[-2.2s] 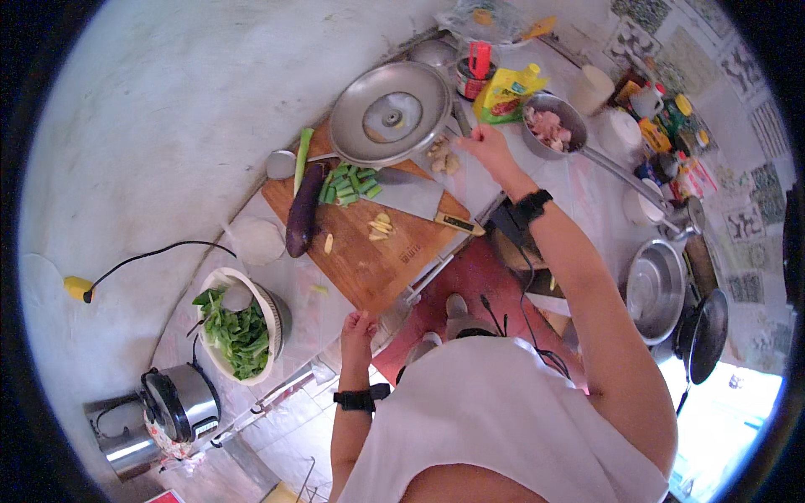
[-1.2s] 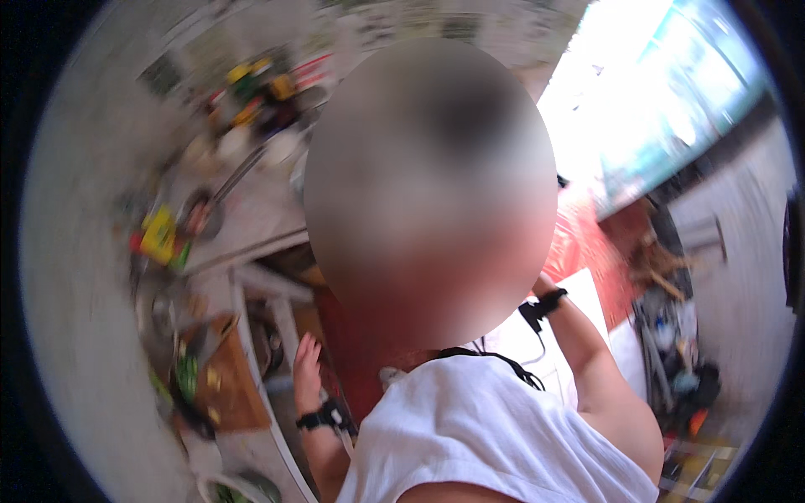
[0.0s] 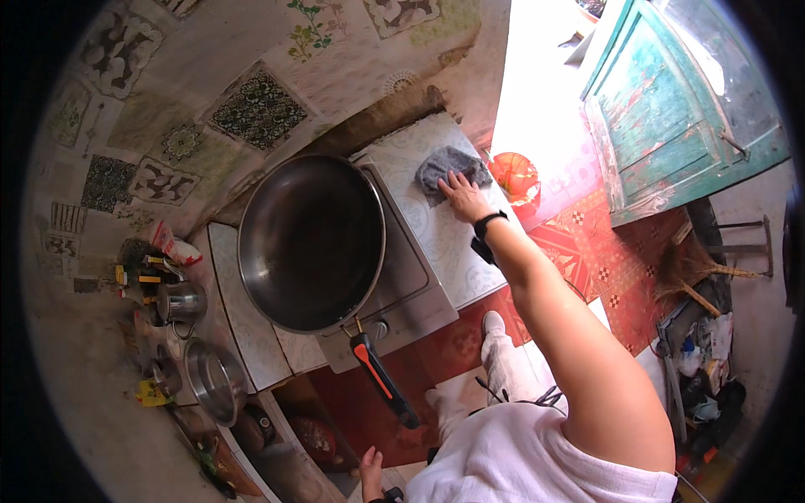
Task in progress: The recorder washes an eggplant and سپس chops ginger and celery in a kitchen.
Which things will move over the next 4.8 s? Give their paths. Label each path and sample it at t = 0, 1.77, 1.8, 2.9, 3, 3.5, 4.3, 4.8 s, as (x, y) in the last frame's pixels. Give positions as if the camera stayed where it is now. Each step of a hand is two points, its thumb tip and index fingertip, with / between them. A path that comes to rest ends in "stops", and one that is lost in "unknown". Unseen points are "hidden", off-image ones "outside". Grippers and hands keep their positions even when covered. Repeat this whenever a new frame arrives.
grey cleaning cloth: (450, 170) (492, 357) (499, 352) hidden hidden hidden hidden hidden
left hand: (375, 452)/(368, 447) (533, 359)/(525, 335) (541, 359)/(526, 332) (272, 369)/(263, 362) (271, 363)/(264, 355) (269, 366)/(263, 358) (272, 376)/(265, 369) (275, 383)/(270, 376)
right hand: (452, 199)/(443, 181) (521, 322)/(506, 324) (521, 317)/(510, 314) (573, 376)/(579, 372) (573, 400)/(580, 397) (552, 436)/(560, 433) (535, 458)/(545, 457) (552, 437)/(561, 436)

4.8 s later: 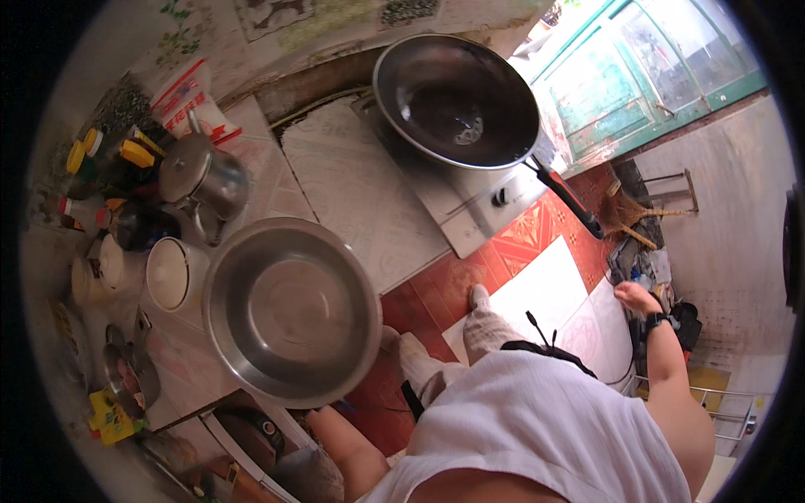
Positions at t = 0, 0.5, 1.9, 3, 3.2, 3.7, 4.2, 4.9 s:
black stove knob: (501, 196) (501, 196) (492, 202) (483, 207) (477, 213) (439, 236) (422, 248) (414, 257)
left hand: (304, 352)/(290, 345) (461, 291)/(449, 287) (482, 210)/(466, 213) (471, 209)/(460, 222) (464, 213)/(452, 228) (427, 233)/(415, 252) (411, 244)/(400, 261) (402, 254)/(402, 262)
right hand: (617, 301)/(619, 303) (608, 234)/(606, 230) (570, 169)/(564, 163) (537, 178)/(520, 165) (536, 176)/(520, 165) (536, 175)/(520, 164) (534, 171)/(519, 165) (531, 170)/(518, 166)

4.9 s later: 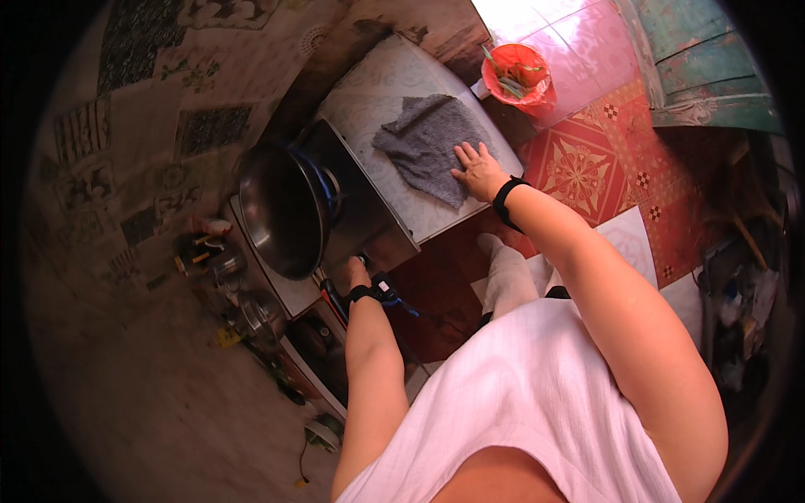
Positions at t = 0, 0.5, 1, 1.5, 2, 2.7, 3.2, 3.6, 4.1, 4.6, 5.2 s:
left hand: (353, 255)/(359, 258) (354, 252)/(361, 257) (352, 250)/(359, 253) (351, 250)/(362, 256) (358, 261)/(354, 251) (359, 260)/(353, 251) (380, 253)/(367, 244) (409, 257)/(397, 246) (425, 272)/(419, 256) (462, 246)/(483, 238) (463, 266)/(466, 255)

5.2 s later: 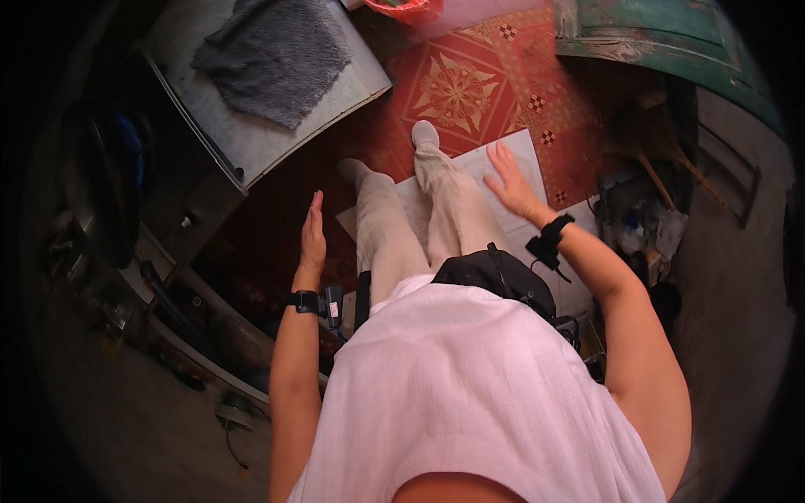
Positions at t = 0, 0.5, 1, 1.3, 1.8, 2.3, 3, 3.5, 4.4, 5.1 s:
grey cleaning cloth: (274, 58) (274, 58) (274, 58) (274, 58) (274, 58) (274, 58) (274, 58) (281, 38) (277, 76) (277, 76)
left hand: (313, 207)/(317, 192) (298, 220)/(307, 207) (288, 227)/(295, 213) (273, 243)/(271, 231) (199, 296)/(205, 266) (195, 284)/(190, 258) (225, 274)/(223, 254) (307, 305)/(302, 295) (314, 303)/(306, 295) (244, 361)/(241, 344)
right hand: (485, 182)/(487, 152) (502, 126)/(498, 121) (553, 105)/(545, 94) (548, 90)/(545, 61) (496, 74)/(484, 8) (429, 167)/(437, 108) (359, 130)/(358, 83) (324, 72)/(315, 44) (351, 81)/(338, 58) (224, 295)/(191, 274)

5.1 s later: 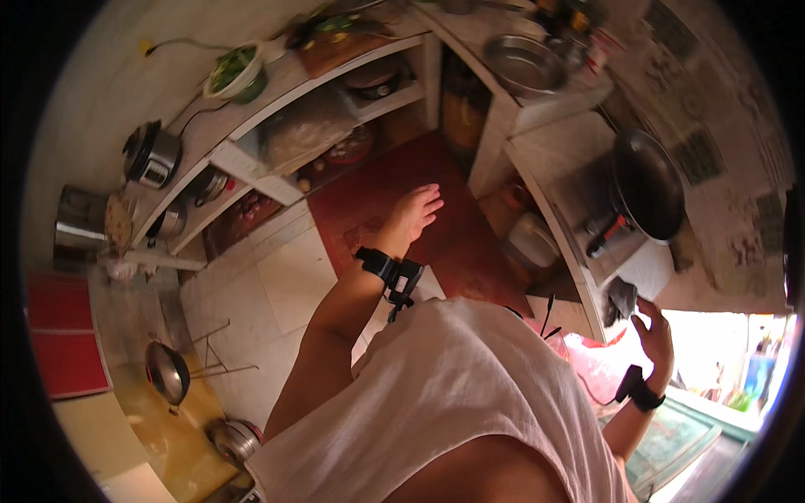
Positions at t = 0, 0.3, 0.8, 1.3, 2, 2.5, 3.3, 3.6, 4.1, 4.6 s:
left hand: (431, 188)/(437, 186) (350, 252)/(348, 248) (347, 360)/(343, 358) (350, 377)/(346, 374) (298, 367)/(297, 366) (381, 390)/(384, 392) (394, 334)/(395, 340) (405, 328)/(406, 333) (369, 347)/(369, 351) (334, 388)/(332, 387)
right hand: (636, 320)/(642, 300) (574, 300)/(581, 281) (536, 248)/(533, 228) (507, 243)/(502, 227) (401, 211)/(404, 207) (353, 172)/(355, 170) (313, 165)/(315, 162) (315, 164)/(315, 163) (329, 171)/(334, 168) (363, 213)/(368, 210)

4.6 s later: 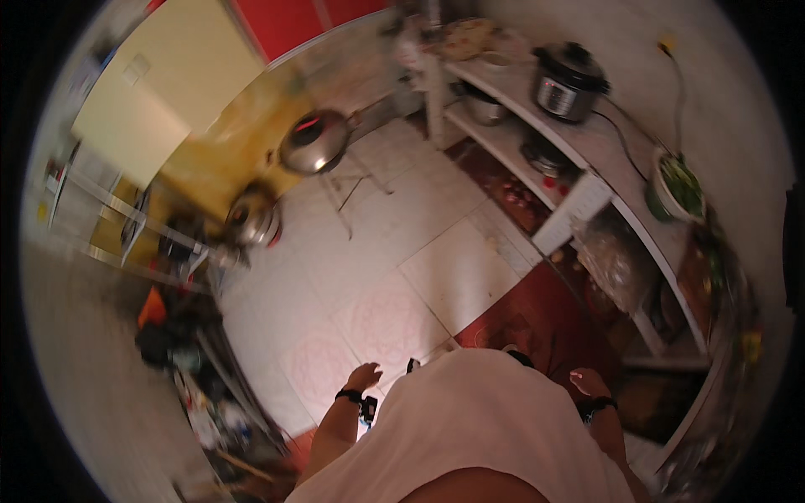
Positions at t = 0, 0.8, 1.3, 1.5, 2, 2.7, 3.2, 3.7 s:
left hand: (381, 373)/(378, 366) (440, 338)/(441, 329) (447, 350)/(448, 339) (435, 350)/(434, 340) (454, 326)/(454, 318) (507, 290)/(509, 284) (562, 314)/(563, 308) (562, 312)/(560, 305)
right hand: (571, 378)/(572, 377) (515, 477)/(514, 477) (545, 472)/(546, 471) (530, 472)/(530, 471) (521, 475)/(522, 472) (521, 471)/(517, 471) (564, 474)/(561, 473) (609, 441)/(606, 441)

